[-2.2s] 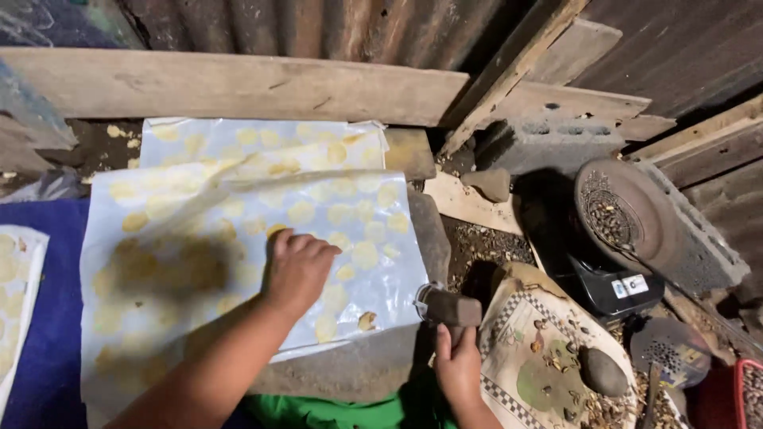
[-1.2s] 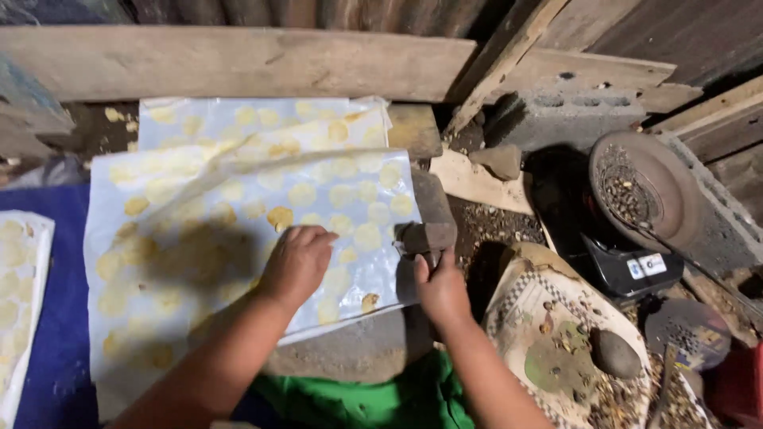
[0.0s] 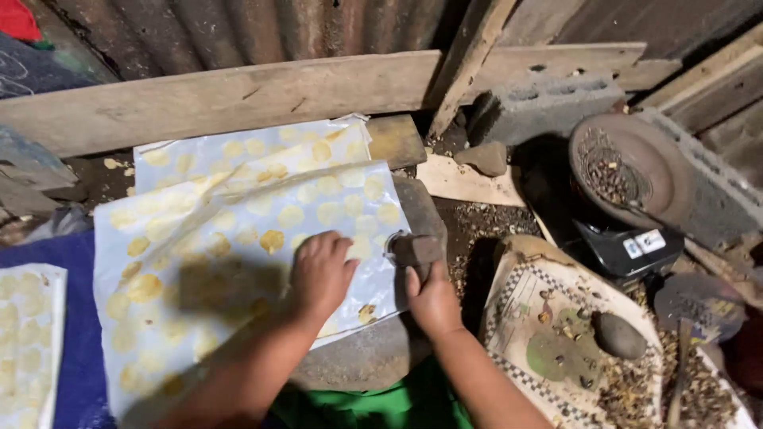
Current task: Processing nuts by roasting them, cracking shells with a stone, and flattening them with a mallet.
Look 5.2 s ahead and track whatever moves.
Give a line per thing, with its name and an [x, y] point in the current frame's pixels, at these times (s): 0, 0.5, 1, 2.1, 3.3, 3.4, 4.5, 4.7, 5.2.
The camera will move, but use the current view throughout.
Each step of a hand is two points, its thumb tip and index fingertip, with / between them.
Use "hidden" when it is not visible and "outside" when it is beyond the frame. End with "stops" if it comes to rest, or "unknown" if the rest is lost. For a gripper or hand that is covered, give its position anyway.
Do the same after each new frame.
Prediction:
wooden-handled mallet: [418, 255] [419, 243] [457, 231] [453, 260] [431, 248] [422, 276] [366, 300] [373, 266] [422, 324]
left hand: [359, 265]/[355, 248] [320, 271]/[328, 264] [376, 267]/[373, 251] [368, 274]/[369, 272] [350, 288]/[355, 270] [340, 294]/[351, 268] [308, 288]/[306, 270] [286, 267]/[282, 253] [309, 265]/[308, 261]
right hand: [419, 272]/[438, 264] [412, 257]/[435, 252] [437, 261]/[454, 266] [424, 288]/[438, 281] [407, 285]/[420, 285] [394, 300]/[402, 286] [364, 324]/[385, 313] [370, 304]/[392, 299] [411, 335]/[432, 323]

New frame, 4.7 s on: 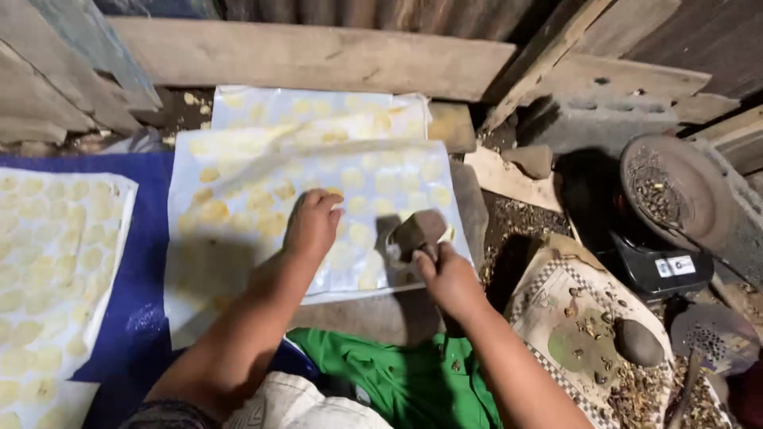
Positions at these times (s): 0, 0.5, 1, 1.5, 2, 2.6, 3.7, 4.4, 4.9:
wooden-handled mallet: [421, 236] [455, 299] [521, 269] [487, 260] [479, 248] [463, 222] [470, 239] stops
white plastic sheet with flattened yellow nut discs: [312, 229] [312, 229] [312, 229] [312, 229] [309, 235] [299, 215] [310, 187] stops
long-handled wire strainer with nuts: [672, 226] [672, 226] [672, 226] [672, 226] [672, 226] [672, 226] [672, 226] [697, 229] [679, 227]
left hand: [340, 221]/[339, 207] [364, 222]/[363, 219] [434, 258]/[438, 251] [362, 250]/[341, 208] [365, 252]/[342, 203] [380, 235]/[373, 197] [100, 341]/[77, 319] [337, 254]/[334, 232] unknown
right hand: [416, 267]/[434, 269] [446, 304]/[465, 299] [499, 284]/[506, 280] [477, 275]/[494, 281] [477, 256]/[495, 258] [451, 237]/[477, 236] [543, 296]/[550, 282] [708, 246]/[705, 245] [658, 182]/[671, 188]

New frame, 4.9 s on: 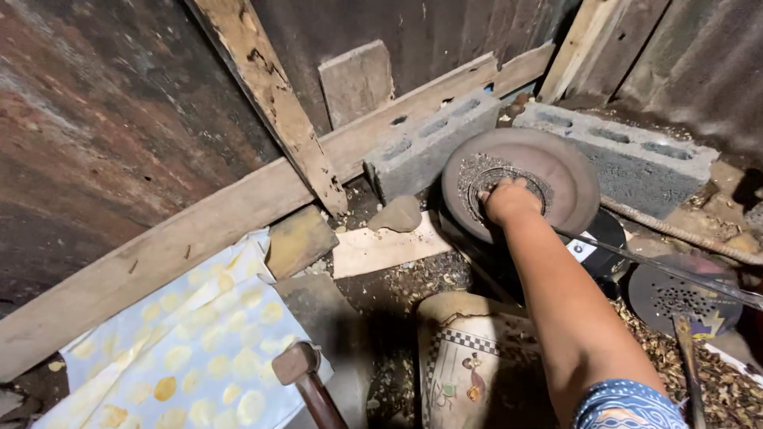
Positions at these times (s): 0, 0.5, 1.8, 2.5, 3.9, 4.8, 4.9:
smooth dark oval stone: hidden hidden [534, 418] [512, 402] [465, 397] [527, 399] [532, 409]
right hand: [483, 192]/[505, 185] [501, 189]/[500, 189] outside/[547, 412] outside/[515, 392] outside/[457, 393] outside/[504, 404] outside

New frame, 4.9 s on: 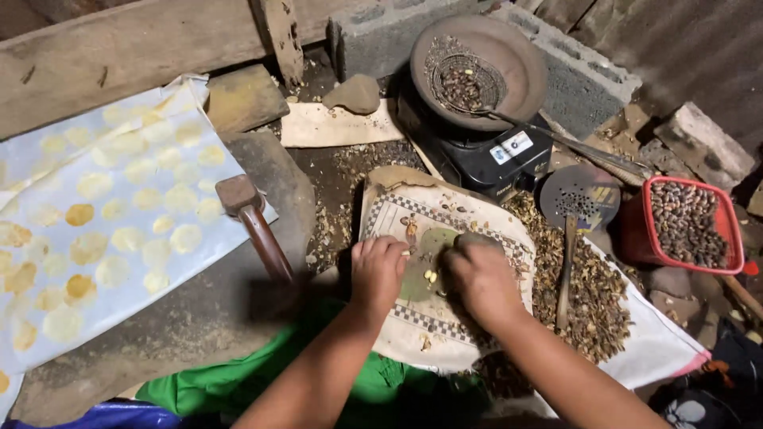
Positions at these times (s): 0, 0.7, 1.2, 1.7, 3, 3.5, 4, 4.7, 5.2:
wooden-handled mallet: [253, 220] [253, 220] [253, 220] [253, 220] [216, 219] [210, 216] [208, 235] [177, 273] [88, 316]
small handful of nuts: [430, 275] [406, 290] [375, 335] hidden hidden hidden hidden hidden hidden
left hand: [408, 255]/[405, 240] [405, 265]/[413, 266] [374, 308]/[390, 296] [7, 245]/[23, 239] [97, 271]/[79, 253] [169, 270]/[183, 254] [71, 294]/[46, 280] [74, 334]/[71, 330] [96, 331]/[89, 311]
right hand: [450, 268]/[446, 249] [419, 297]/[417, 276] [472, 282]/[472, 272] [272, 250]/[282, 230] [207, 242]/[230, 227] [202, 241]/[227, 233] [207, 259]/[230, 241] [178, 284]/[207, 263] [95, 337]/[114, 311]

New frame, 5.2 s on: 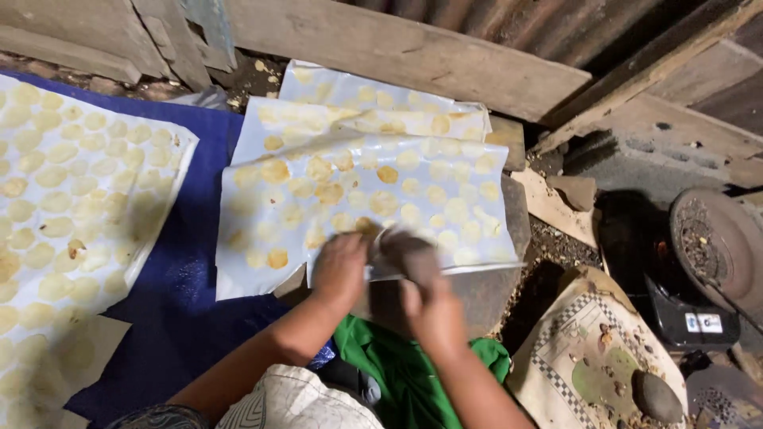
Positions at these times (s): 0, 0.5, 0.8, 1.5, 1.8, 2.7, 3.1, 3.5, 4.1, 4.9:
wooden-handled mallet: [409, 259] [394, 265] [409, 244] [451, 214] [482, 209] [494, 232] stops
white plastic sheet with flattened yellow nut discs: [364, 211] [364, 211] [364, 211] [375, 194] [378, 183] [415, 169] stops
small handful of nuts: hidden hidden hidden hidden hidden hidden [678, 251] [687, 296] hidden hidden
left hand: [360, 259]/[364, 241] [347, 238]/[333, 202] [346, 237]/[333, 201] [380, 270]/[365, 203] [407, 259]/[381, 195] unknown
right hand: [405, 276]/[421, 265] [396, 282]/[420, 276] [403, 266]/[426, 263] [441, 231]/[460, 233] [466, 222]/[486, 224] [695, 241]/[715, 252] [677, 251]/[683, 252] [703, 289]/[692, 282] [685, 418]/[700, 391] [661, 411]/[677, 398]

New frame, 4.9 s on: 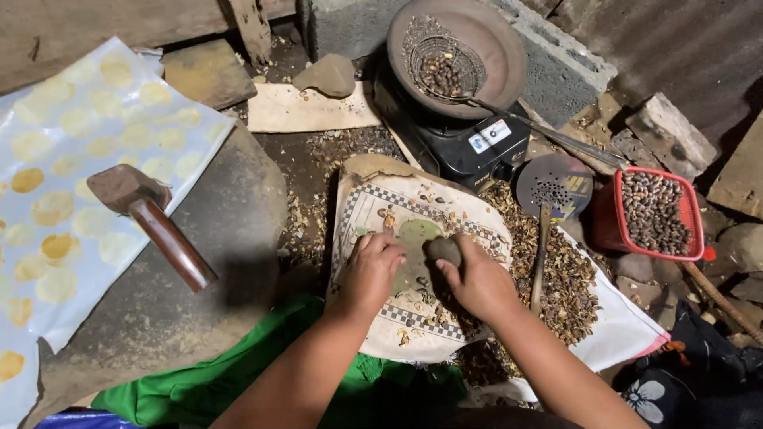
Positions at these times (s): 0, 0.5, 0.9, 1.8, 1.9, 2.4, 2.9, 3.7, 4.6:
smooth dark oval stone: [444, 253] [430, 248] [423, 265] [428, 241] [425, 233] [439, 242] [426, 260] [414, 238] [416, 233]
left hand: [404, 262]/[403, 252] [394, 259]/[396, 246] [402, 257]/[402, 246] [384, 258]/[387, 245] [385, 257]/[391, 241] [413, 267]/[410, 250] [399, 254]/[398, 243] [389, 255]/[388, 238] [372, 253]/[384, 237]
right hand: [437, 267]/[452, 243] [425, 261]/[436, 231] [422, 277]/[425, 245] [421, 250]/[430, 224] [426, 247]/[434, 220] [433, 252]/[445, 228] [423, 272]/[429, 246] [413, 252]/[421, 229] [412, 243]/[423, 220]

